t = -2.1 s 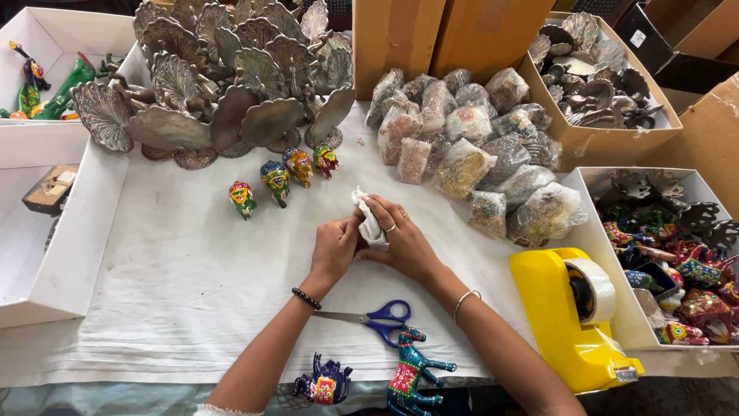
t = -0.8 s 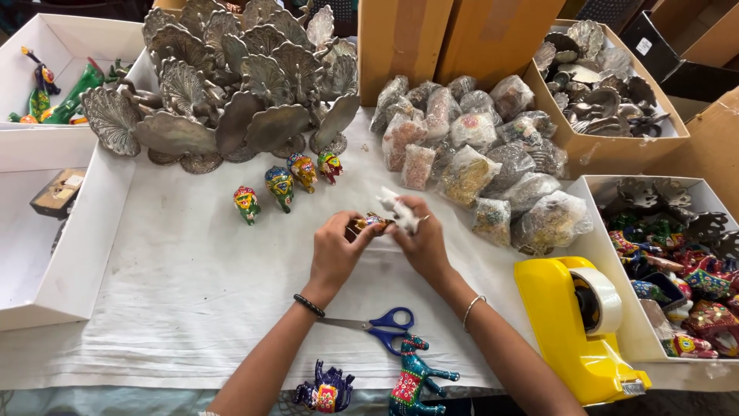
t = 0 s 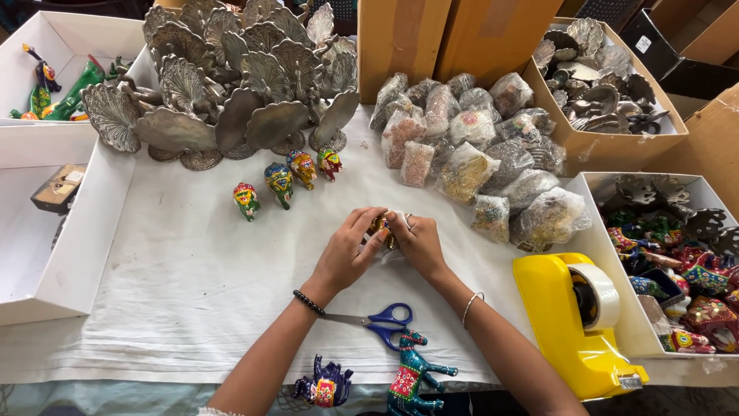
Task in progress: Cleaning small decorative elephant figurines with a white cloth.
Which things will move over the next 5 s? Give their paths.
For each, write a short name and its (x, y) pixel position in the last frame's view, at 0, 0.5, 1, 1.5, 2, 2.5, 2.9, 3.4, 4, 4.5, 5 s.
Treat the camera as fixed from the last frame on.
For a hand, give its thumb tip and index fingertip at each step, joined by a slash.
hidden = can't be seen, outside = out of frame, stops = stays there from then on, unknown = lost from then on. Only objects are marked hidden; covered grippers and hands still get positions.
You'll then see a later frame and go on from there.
small gold painted elephant figurine: (380, 229) (382, 230) (386, 228) (366, 238) (389, 233) (371, 230) (390, 229) (352, 228) (386, 237) (388, 227) (390, 218)
white cleaning cloth: (394, 216) (395, 214) (395, 212) (380, 226) (413, 218) (383, 215) (378, 221) (372, 228) (395, 218) (372, 223) (398, 238)
left hand: (383, 232)/(382, 209) (387, 237)/(380, 208) (391, 238)/(383, 209) (356, 212)/(367, 235) (395, 243)/(381, 219) (355, 213)/(359, 237) (389, 239)/(387, 214) (362, 221)/(356, 196) (381, 247)/(387, 217) (361, 218)/(365, 235) (371, 222)/(369, 215)
right hand: (390, 213)/(392, 236) (389, 213)/(389, 235) (409, 203)/(397, 230) (371, 241)/(373, 216) (402, 205)/(406, 236) (369, 235)/(382, 220) (401, 208)/(399, 231) (366, 251)/(366, 213) (389, 220)/(385, 225) (369, 249)/(368, 210) (378, 233)/(387, 235)

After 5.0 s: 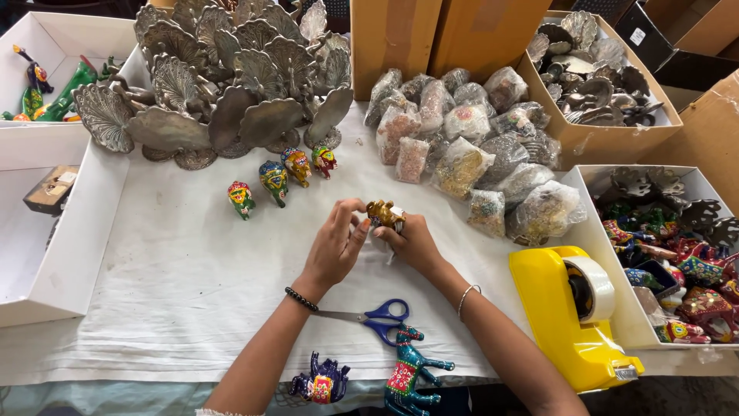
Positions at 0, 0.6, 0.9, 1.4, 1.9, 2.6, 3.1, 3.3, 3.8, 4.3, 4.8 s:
small gold painted elephant figurine: (385, 215) (363, 227) (378, 214) (382, 219) (356, 235) (367, 223) (378, 218) (381, 223) (381, 226) (380, 222) (373, 229)
white cleaning cloth: (394, 235) (372, 196) (392, 216) (398, 233) (365, 220) (393, 210) (386, 230) (392, 241) (396, 243) (407, 210) (379, 227)
left hand: (365, 219)/(364, 212) (360, 213)/(361, 217) (365, 217)/(370, 218) (373, 229)/(373, 209) (335, 202)/(355, 236) (354, 211)/(362, 214) (370, 221)/(371, 215) (383, 240)/(371, 233) (375, 239)/(362, 223) (375, 228)/(366, 231) (364, 219)/(361, 244)
right hand: (374, 230)/(382, 231) (363, 244)/(370, 200) (376, 219)/(379, 195) (403, 198)/(394, 200) (357, 254)/(353, 210) (380, 217)/(388, 194) (385, 207)/(382, 193) (392, 201)/(386, 201) (392, 200)/(388, 217) (403, 194)/(403, 187) (368, 240)/(361, 199)

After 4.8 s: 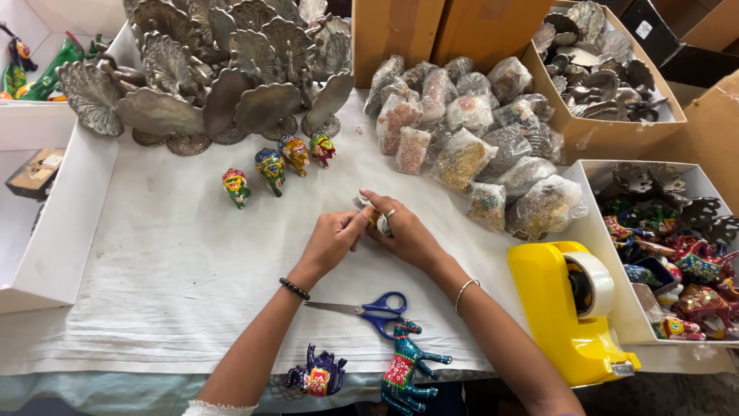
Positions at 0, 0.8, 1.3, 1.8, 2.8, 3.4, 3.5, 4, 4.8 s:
small gold painted elephant figurine: (374, 222) (352, 231) (385, 217) (362, 232) (375, 216) (361, 227) (370, 218) (384, 216) (376, 218)
white cleaning cloth: (380, 220) (364, 227) (403, 211) (364, 213) (390, 222) (373, 226) (388, 225) (392, 233) (355, 206)
left hand: (365, 212)/(361, 236) (346, 201)/(354, 217) (384, 233)/(380, 201) (360, 208)/(359, 200) (377, 223)/(372, 209) (354, 201)/(361, 219) (354, 201)/(360, 224) (379, 222)/(372, 203) (359, 209)/(362, 222)
right hand: (368, 233)/(362, 191) (361, 252)/(353, 212) (381, 210)/(387, 218) (356, 252)/(352, 204) (371, 224)/(373, 204) (361, 241)/(357, 198) (363, 236)/(366, 197) (386, 205)/(390, 223) (355, 255)/(352, 203)

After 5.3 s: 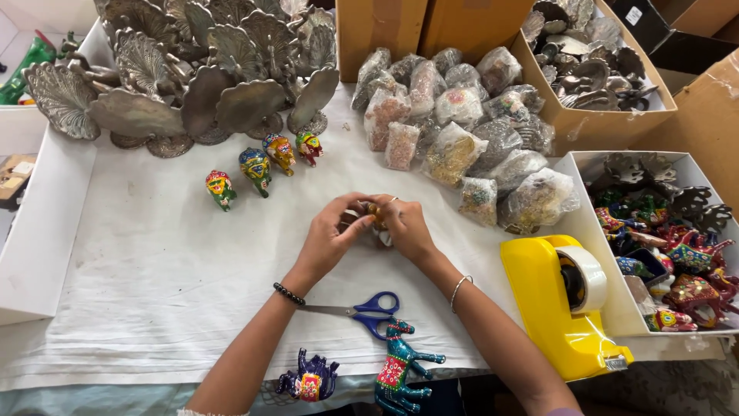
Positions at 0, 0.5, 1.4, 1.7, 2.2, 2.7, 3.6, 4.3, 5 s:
small gold painted elephant figurine: (364, 216) (358, 209) (356, 213) (356, 217) (357, 213) (335, 202) (357, 220) (349, 216) (351, 210)
white cleaning cloth: (382, 235) (384, 191) (377, 222) (378, 225) (378, 223) (430, 185) (376, 232) (369, 236) (366, 240)
left hand: (367, 217)/(368, 203) (364, 217)/(358, 206) (364, 215)/(361, 206) (367, 216)/(362, 196) (368, 216)/(367, 205) (337, 192)/(339, 186) (371, 230)/(369, 197) (363, 221)/(356, 192) (361, 220)/(344, 175)
right hand: (381, 198)/(368, 205) (387, 192)/(379, 180) (359, 233)/(353, 202) (357, 236)/(354, 206) (356, 231)/(353, 195) (459, 166)/(449, 159) (370, 211)/(372, 199) (369, 223)/(365, 212) (367, 221)/(355, 209)

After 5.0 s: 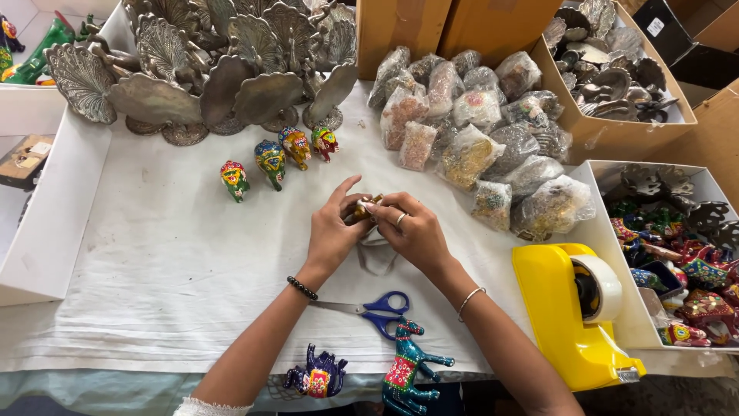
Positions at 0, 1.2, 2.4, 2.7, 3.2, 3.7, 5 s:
small gold painted elephant figurine: (361, 209) (366, 206) (369, 198) stops
left hand: (371, 220)/(357, 174) (364, 209)/(370, 185) (357, 196)/(363, 178) (365, 205)/(371, 178) (371, 212)/(376, 182) stops

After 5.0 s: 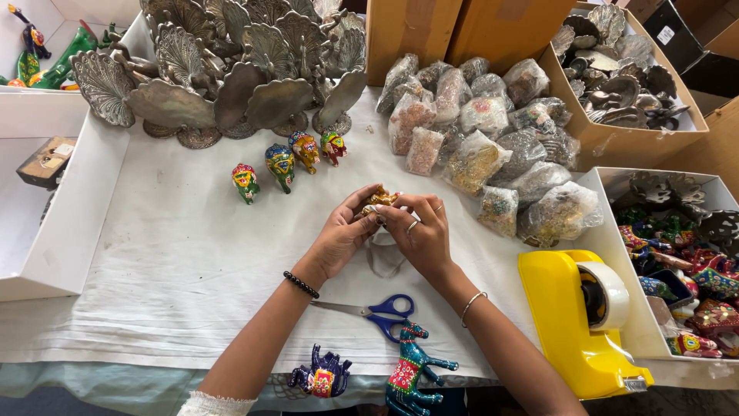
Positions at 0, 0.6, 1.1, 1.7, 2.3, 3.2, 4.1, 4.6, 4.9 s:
small gold painted elephant figurine: (379, 202) (378, 201) (369, 200) (378, 213) (373, 215) (366, 216) hidden hidden hidden
white cleaning cloth: (385, 238) (385, 235) (418, 204) (407, 208) (361, 219) (391, 213) (386, 210) (382, 219) (378, 233)
left hand: (376, 214)/(380, 186) (374, 211)/(377, 183) (363, 204)/(369, 177) (372, 213)/(384, 190) (356, 211)/(377, 205) (377, 216)/(375, 204) (376, 223)/(376, 195) (380, 228)/(381, 202) (376, 241)/(385, 206)
right hand: (383, 218)/(380, 208) (388, 213)/(386, 202) (452, 180)/(447, 175) (440, 196)/(435, 187) (367, 236)/(355, 213) (398, 210)/(393, 196) (387, 218)/(408, 180) (399, 214)/(398, 207) (386, 221)/(375, 209)

